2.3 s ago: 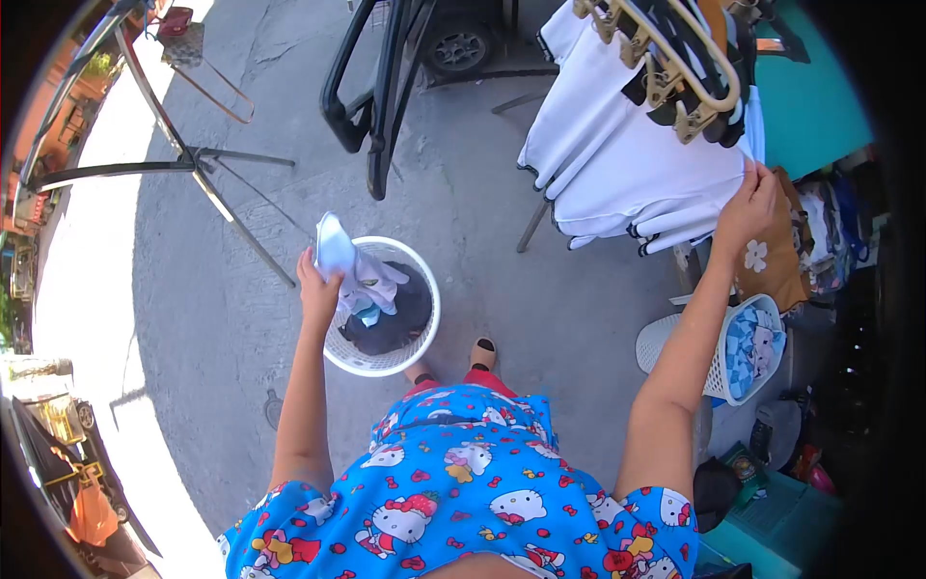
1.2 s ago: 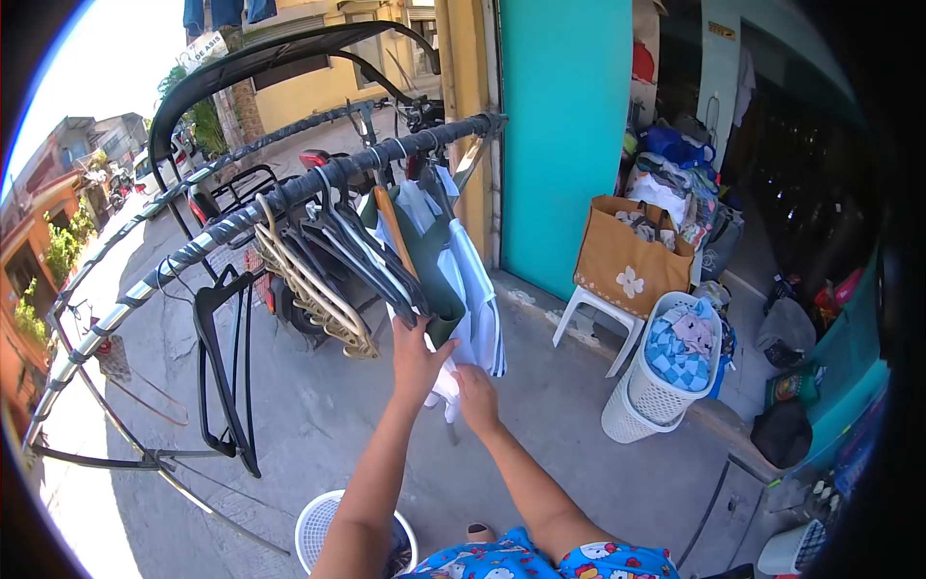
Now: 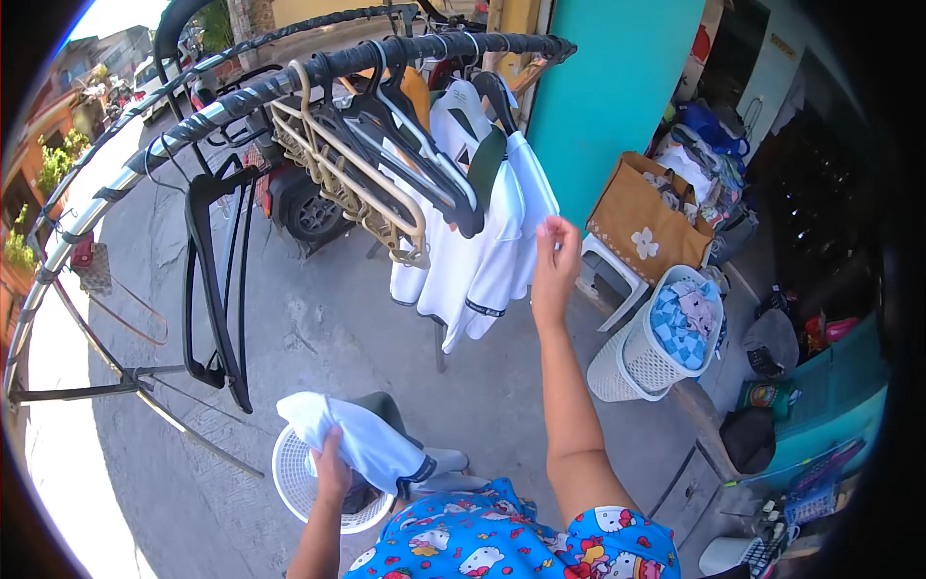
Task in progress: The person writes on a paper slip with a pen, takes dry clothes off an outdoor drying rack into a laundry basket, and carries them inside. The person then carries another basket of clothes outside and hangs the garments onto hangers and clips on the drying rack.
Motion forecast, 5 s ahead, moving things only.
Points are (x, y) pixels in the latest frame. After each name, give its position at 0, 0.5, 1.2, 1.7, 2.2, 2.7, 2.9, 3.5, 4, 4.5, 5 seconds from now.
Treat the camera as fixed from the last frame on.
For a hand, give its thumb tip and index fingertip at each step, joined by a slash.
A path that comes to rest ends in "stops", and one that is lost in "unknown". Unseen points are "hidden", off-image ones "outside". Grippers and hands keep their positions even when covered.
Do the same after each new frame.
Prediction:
white shirt with dark green collar: (362, 440) (274, 455) (351, 470) (351, 470) (351, 470) hidden hidden hidden hidden hidden hidden
white shirt with dark green collar: (470, 253) (446, 279) (470, 323) (409, 421) (271, 441) (324, 458) (344, 467) stops
white tank top: (532, 188) (532, 188) (532, 188) (522, 213) (487, 242) (492, 211) (492, 217) (502, 219) (534, 336) (430, 441) (355, 403)
left hand: (334, 428)/(334, 415) (260, 456)/(256, 446) (361, 445)/(351, 431) (394, 413)/(397, 408) (276, 454)/(271, 447) (292, 443)/(270, 440) (308, 443)/(279, 441) (357, 444)/(338, 428) (386, 448)/(364, 427) (370, 407)/(380, 397) (309, 438)/(304, 420)
right hand: (542, 228)/(550, 224) (511, 183)/(524, 178) (519, 315)/(519, 315) (554, 238)/(563, 227) (552, 205)/(555, 205) (534, 259)/(537, 263) (527, 272)/(529, 274) (524, 291)/(524, 288) (523, 298)/(522, 301) (383, 395)/(381, 399) (379, 356)/(371, 356)

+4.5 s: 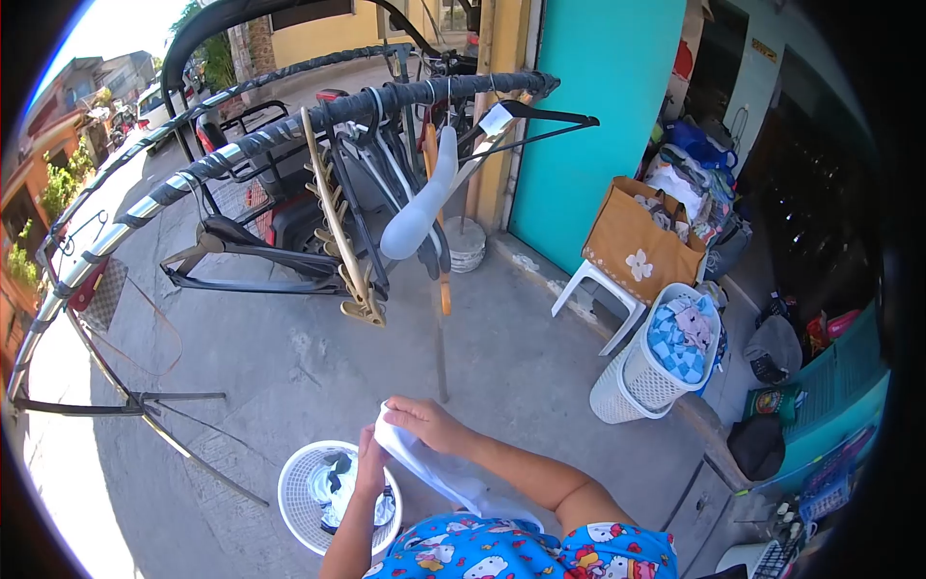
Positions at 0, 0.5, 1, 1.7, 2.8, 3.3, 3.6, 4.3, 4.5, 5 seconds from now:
white tank top: (434, 463) (371, 427) (301, 478) (339, 485) stops
black hanger with metal hook: (524, 123) (524, 123) (524, 123) (524, 123) (592, 166) (616, 206) (612, 206) (610, 212) (611, 205) (564, 126)
small white paper slip: (495, 120) (495, 120) (495, 120) (495, 120) (495, 120) (581, 180) (580, 182) (557, 208) (534, 234) (479, 282)
left hand: (376, 431)/(385, 422) (317, 461)/(312, 445) (271, 493)/(262, 483) (372, 456)/(371, 445) (563, 226)/(546, 190) (551, 217)/(543, 208) (549, 217)/(545, 214) (536, 235)/(526, 226) (515, 255)/(505, 246) (467, 303)/(456, 294)
right hand: (388, 416)/(386, 421) (384, 381)/(376, 381) (406, 444)/(399, 445) (454, 427)/(473, 303) (601, 169)/(598, 164) (606, 208)/(604, 203) (599, 211)/(597, 205) (605, 207)/(604, 201) (600, 155)/(601, 171) (558, 108)/(576, 113)

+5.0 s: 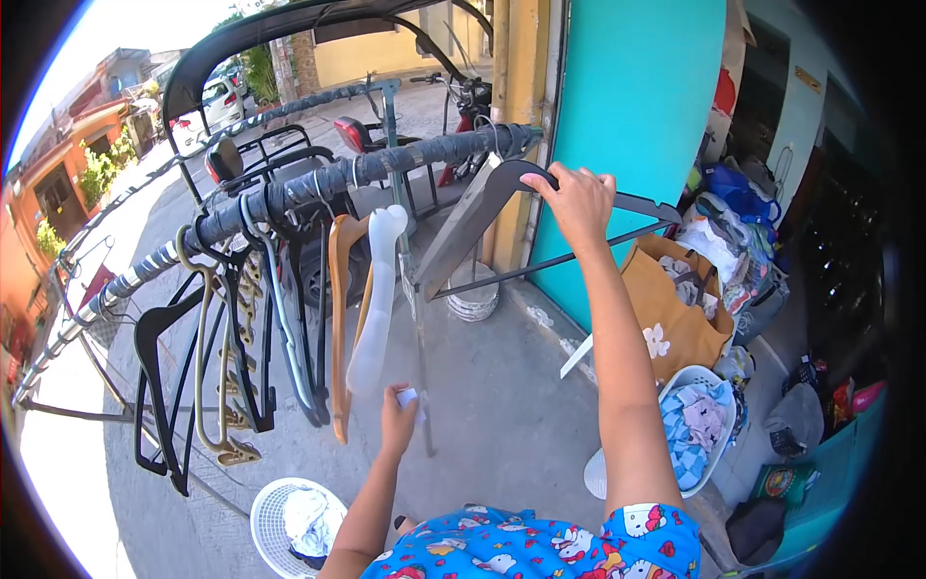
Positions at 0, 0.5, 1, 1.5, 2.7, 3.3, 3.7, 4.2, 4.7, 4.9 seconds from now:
black hanger with metal hook: (528, 210) (498, 235) stops
small white paper slip: (408, 397) (374, 444) (304, 511) (277, 576) (372, 542) (377, 543) (381, 542) (387, 541) (396, 541) (396, 541)
left hand: (415, 400)/(404, 387) (376, 440)/(362, 428) (290, 521)/(280, 510) outside outside outside outside outside outside outside
right hand: (526, 180)/(557, 182) (445, 363)/(440, 371) (296, 499)/(306, 521) (262, 574)/(268, 572) (348, 543)/(350, 542) (356, 547)/(358, 547) (360, 546)/(363, 546) (361, 547)/(374, 549) (361, 546)/(355, 552) (382, 524)/(384, 529)

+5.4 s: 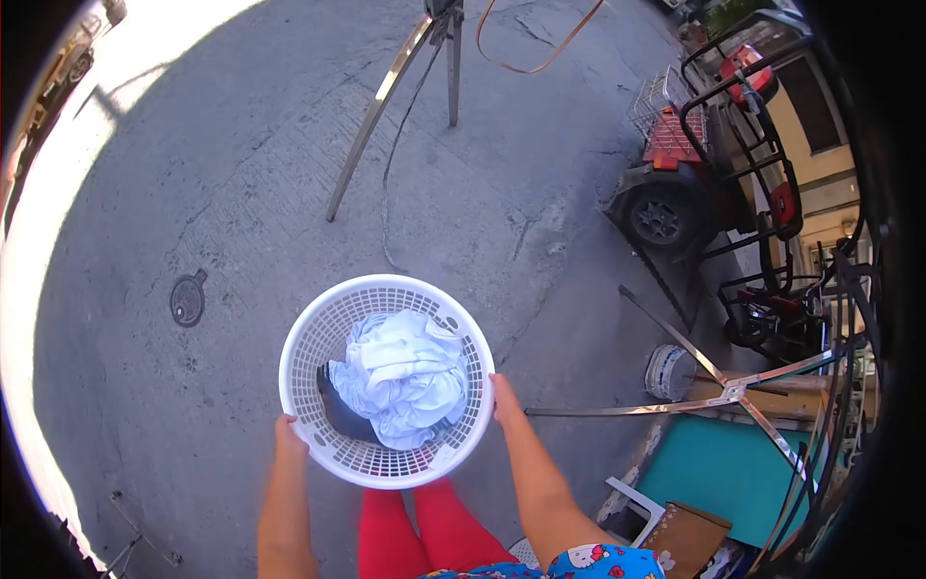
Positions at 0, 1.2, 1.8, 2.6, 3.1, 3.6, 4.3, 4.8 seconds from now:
round white laundry basket: (386, 381) outside outside outside outside outside outside outside
left hand: (292, 415)/(302, 405) (522, 577)/(515, 564) outside outside outside outside outside outside
right hand: (489, 375)/(481, 378) outside outside outside outside outside outside outside

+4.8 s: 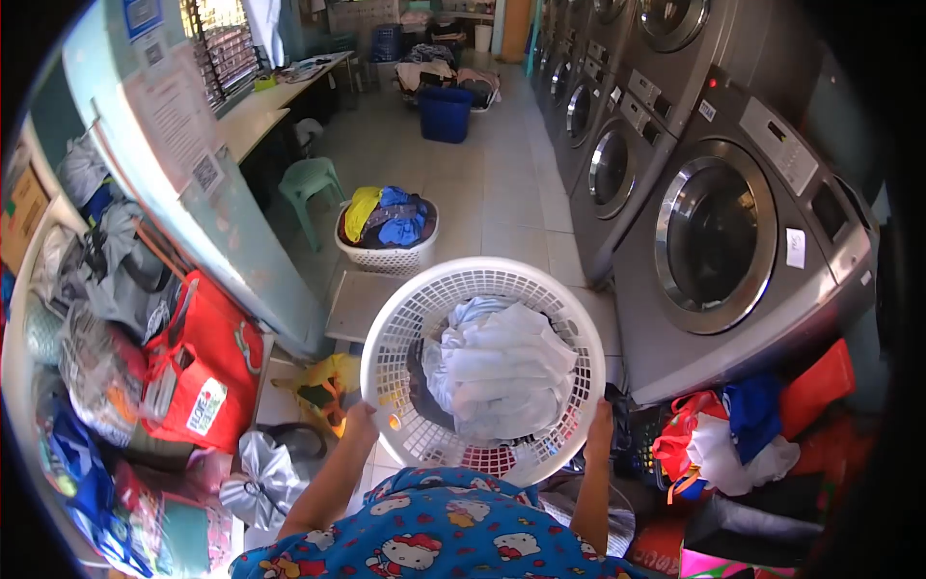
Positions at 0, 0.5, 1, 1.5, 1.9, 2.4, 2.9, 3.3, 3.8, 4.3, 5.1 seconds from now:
round white laundry basket: (482, 372) (533, 243) (508, 163) (492, 126) (469, 99) (437, 86) (426, 84) (417, 110) (406, 114) stops
left hand: (372, 408)/(380, 393) (448, 250)/(451, 251) (438, 182)/(440, 184) (430, 142)/(434, 144) (419, 114)/(420, 118) (392, 102)/(394, 106) (394, 96)/(395, 102) (382, 135)/(383, 138) (385, 124)/(383, 131) (394, 55)/(392, 55) (476, 18)/(470, 19)
right hand: (604, 400)/(591, 400) (622, 264)/(616, 271) (579, 162)/(576, 170) (546, 118)/(545, 126) (513, 87)/(514, 94) (475, 72)/(477, 79) (455, 71)/(458, 76) (441, 90)/(445, 94) (430, 102)/(431, 106) (409, 42)/(407, 42) (456, 16)/(453, 17)

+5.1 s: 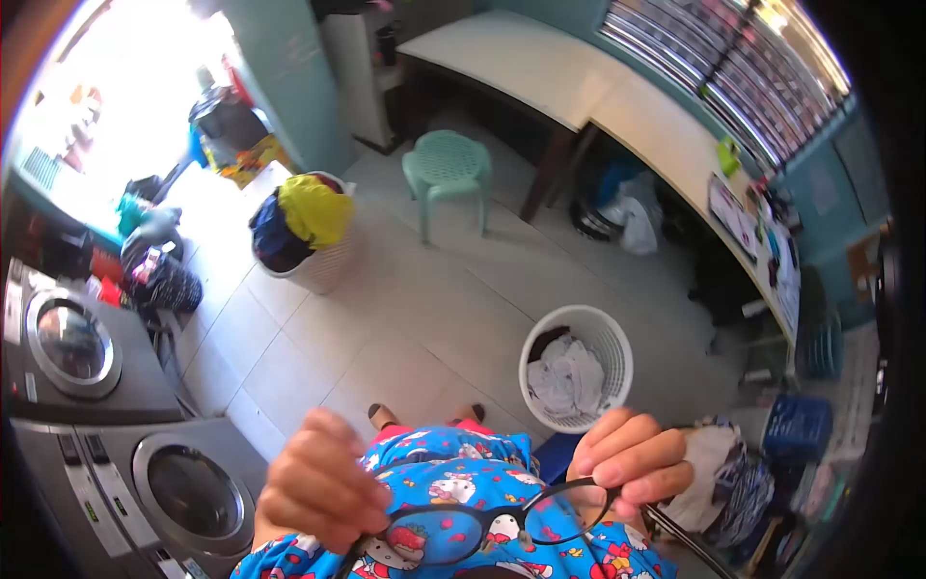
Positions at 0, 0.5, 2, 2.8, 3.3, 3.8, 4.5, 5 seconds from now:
black-framed eyeglasses: (503, 521) (290, 449) (306, 351) (187, 304) hidden hidden hidden hidden
right hand: (611, 518)/(623, 493) (330, 424)/(323, 419) (343, 324)/(342, 315) (252, 270)/(262, 247) (128, 169)/(126, 157) (177, 71)/(182, 59) (322, 165)/(330, 164) (327, 181)/(335, 178)

